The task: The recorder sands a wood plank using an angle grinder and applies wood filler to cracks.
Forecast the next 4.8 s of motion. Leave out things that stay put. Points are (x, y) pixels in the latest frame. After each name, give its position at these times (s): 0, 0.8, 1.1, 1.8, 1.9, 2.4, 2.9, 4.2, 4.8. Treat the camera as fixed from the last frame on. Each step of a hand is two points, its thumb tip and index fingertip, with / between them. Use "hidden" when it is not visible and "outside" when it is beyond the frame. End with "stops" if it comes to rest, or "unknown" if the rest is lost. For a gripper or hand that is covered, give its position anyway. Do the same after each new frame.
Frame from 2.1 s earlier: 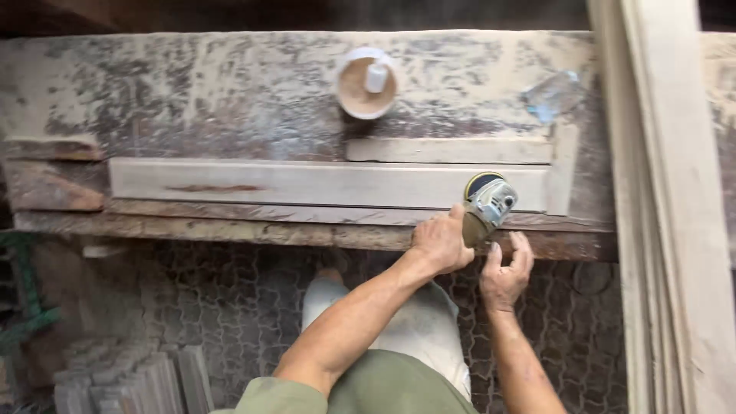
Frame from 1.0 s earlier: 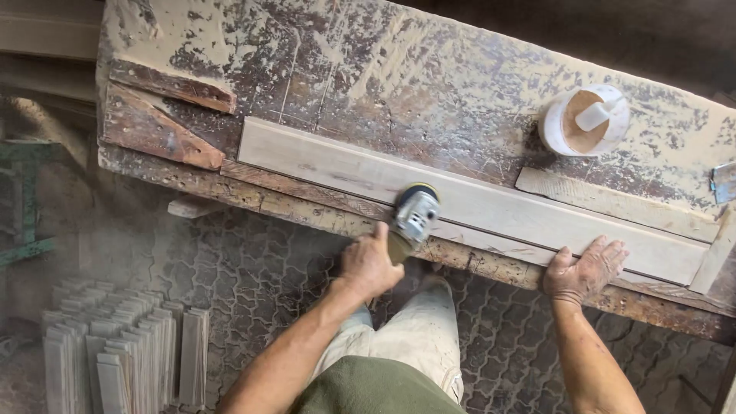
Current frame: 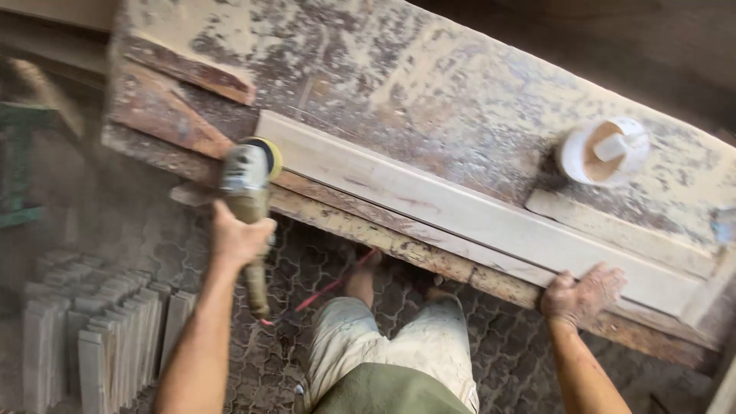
angle grinder with sanding disc: (247, 201) (574, 306) (666, 333) (445, 262) (516, 283) (644, 301) (297, 196) (564, 290) (287, 209)
left hand: (268, 224)/(243, 211) (566, 339)/(549, 297) (633, 353)/(628, 320) (458, 294)/(428, 267) (522, 318)/(495, 281) (618, 327)/(606, 291) (315, 218)/(289, 195) (543, 316)/(534, 285) (306, 226)/(275, 209)
right hand: (568, 273)/(608, 260) (595, 352)/(608, 340) (608, 360)/(620, 352) (623, 320)/(661, 311) (644, 332)/(674, 325) (617, 326)/(659, 319) (600, 301)/(648, 291) (587, 362)/(602, 349) (522, 341)/(528, 329)

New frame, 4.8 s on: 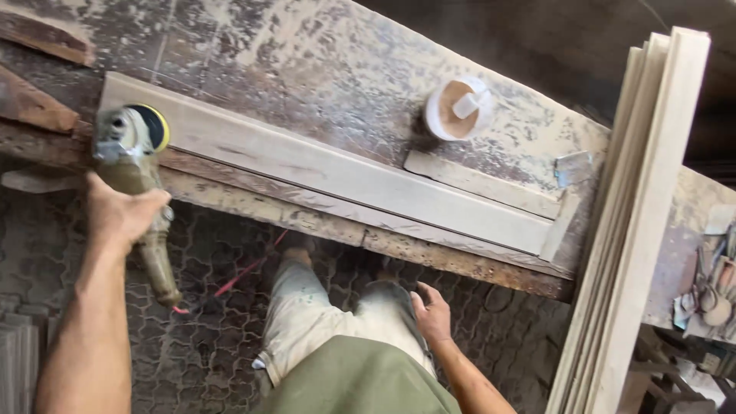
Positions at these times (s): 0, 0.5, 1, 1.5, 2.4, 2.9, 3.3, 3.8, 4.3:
angle grinder with sanding disc: (135, 178) (442, 248) (402, 232) (508, 260) (128, 174) (455, 254) (504, 295) (506, 403) (608, 412)
left hand: (161, 195)/(121, 180) (429, 279)/(419, 246) (405, 262)/(386, 232) (496, 286)/(485, 259) (159, 192)/(116, 176) (439, 279)/(430, 251) (513, 331)/(498, 293) outside/(545, 404) (449, 384)/(437, 364)
right hand: (414, 296)/(420, 284) (451, 314)/(454, 303) (472, 325)/(471, 318) (466, 309)/(467, 301) (422, 300)/(420, 299) (439, 321)/(431, 297) (454, 360)/(450, 350) outside outside

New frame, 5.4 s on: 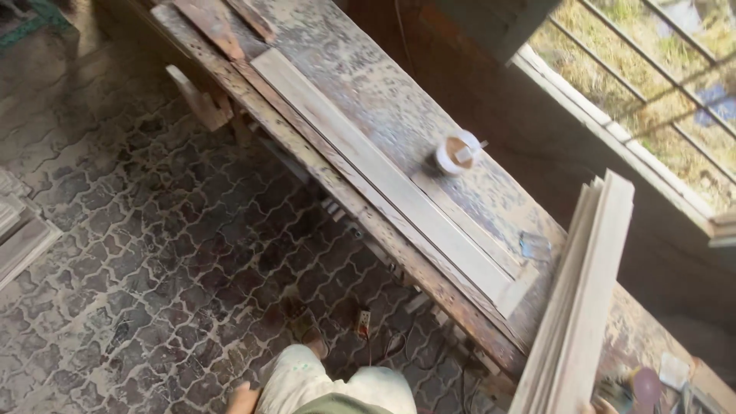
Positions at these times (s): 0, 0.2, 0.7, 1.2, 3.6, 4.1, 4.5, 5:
angle grinder with sanding disc: (627, 397) hidden hidden hidden (596, 407) stops
long pale wood plank: (385, 178) (385, 178) (377, 166) (300, 125) hidden hidden (281, 4) (281, 4)
long pale wood plank with small cracks: (596, 310) (596, 310) (596, 310) (596, 310) (596, 310) (572, 342) (568, 244) (400, 201)
left hand: (266, 381)/(256, 389) (237, 318)/(220, 315) (252, 313)/(243, 320) (246, 119)/(253, 122) unknown
right hand: (554, 393)/(562, 391) (426, 298)/(434, 285) (362, 171)/(388, 157) (310, 140)/(328, 154) (449, 345)/(467, 351) (522, 395)/(570, 411) outside (427, 259)/(440, 228)

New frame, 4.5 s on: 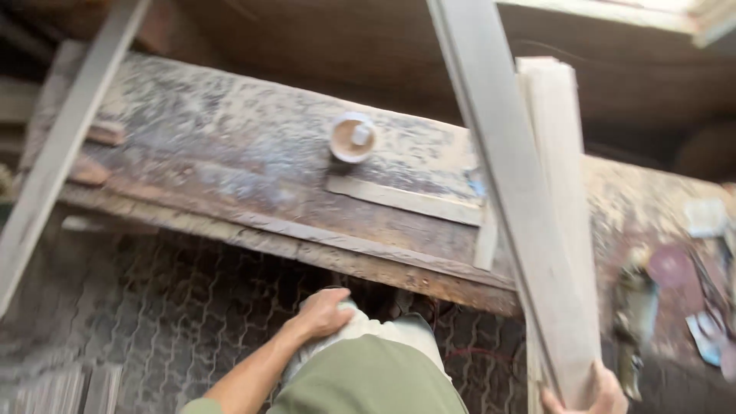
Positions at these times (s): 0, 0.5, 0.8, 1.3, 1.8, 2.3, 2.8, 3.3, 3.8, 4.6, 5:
long pale wood plank with small cracks: (520, 173) (331, 232) (278, 207) (280, 208) (292, 220) stops
small white glue bottle: (360, 135) (360, 135) (360, 135) (360, 135) (360, 135) (306, 149) (242, 166) (301, 226) (399, 255) (380, 254) (359, 230)
left hand: (348, 314)/(345, 306) (292, 232)/(297, 238) (253, 229)/(239, 220) (230, 209)/(232, 196) (352, 147)/(347, 146) (373, 121)/(368, 125) (238, 181)/(240, 166) (302, 239)/(303, 224) (404, 261)/(397, 262) (384, 261)/(382, 256) (358, 239)/(360, 227)
right hand: (559, 383)/(586, 358) (383, 268)/(380, 231) (338, 232)/(344, 203) (337, 226)/(347, 204) (330, 242)/(342, 226) (362, 183)/(371, 174) (364, 139)/(370, 152) (397, 196)/(397, 196) (437, 228)/(439, 227) (412, 243)/(412, 234) (467, 205)/(479, 184)

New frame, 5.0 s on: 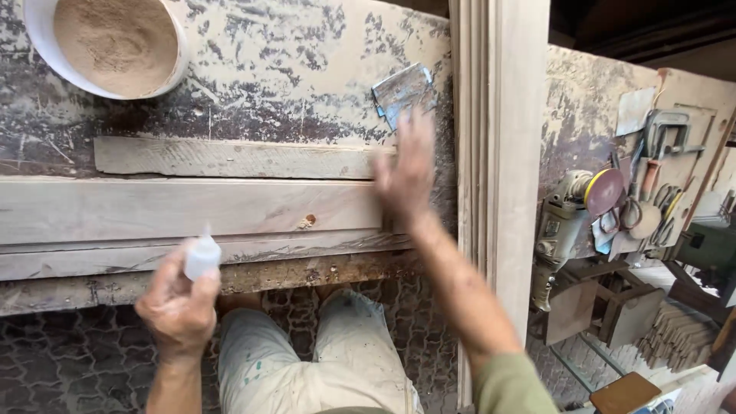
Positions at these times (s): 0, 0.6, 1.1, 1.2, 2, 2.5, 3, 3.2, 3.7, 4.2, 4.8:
small white glue bottle: (202, 258) (125, 186) (135, 178) (136, 180) (288, 264) (287, 265) (289, 265) (251, 277) outside outside outside
folded blue sandpaper: (404, 93) (365, 214) (332, 223) (261, 237) (404, 226) (406, 226) (408, 228) (403, 227) (242, 218) (43, 230) (285, 212)
left hand: (208, 270)/(204, 246) (144, 198)/(128, 175) (150, 200)/(133, 175) (152, 197)/(133, 173) (298, 270)/(293, 263) (301, 271)/(287, 286) (296, 276)/(291, 274) (262, 282)/(259, 277) (3, 277)/(0, 289) outside outside
right hand: (379, 152)/(396, 117) (354, 217)/(353, 204) (305, 245)/(308, 217) (259, 258)/(243, 230) (382, 244)/(388, 216) (383, 243)/(388, 217) (385, 244)/(394, 220) (388, 241)/(393, 219) (232, 233)/(230, 202) (49, 248)/(12, 215) (271, 223)/(277, 193)

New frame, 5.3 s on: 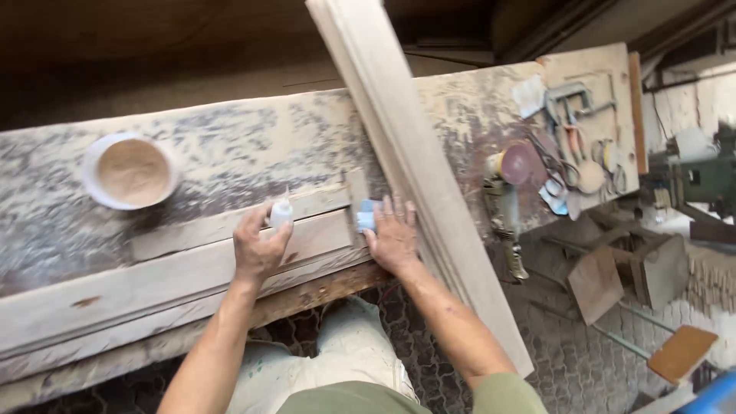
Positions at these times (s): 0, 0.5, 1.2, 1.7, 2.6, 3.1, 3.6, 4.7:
angle grinder with sanding disc: (505, 209) (505, 209) (535, 252) (446, 306) outside (220, 340) (341, 293) (345, 292)
small white glue bottle: (281, 214) (314, 147) stops
left hand: (292, 221)/(279, 206) (313, 157)/(300, 141) (257, 350)/(250, 336) outside outside (254, 347)/(201, 343) (351, 321)/(317, 301) (351, 326)/(319, 307)
right hand: (364, 232)/(378, 207) (410, 235)/(444, 202) (516, 260)/(546, 248) unknown

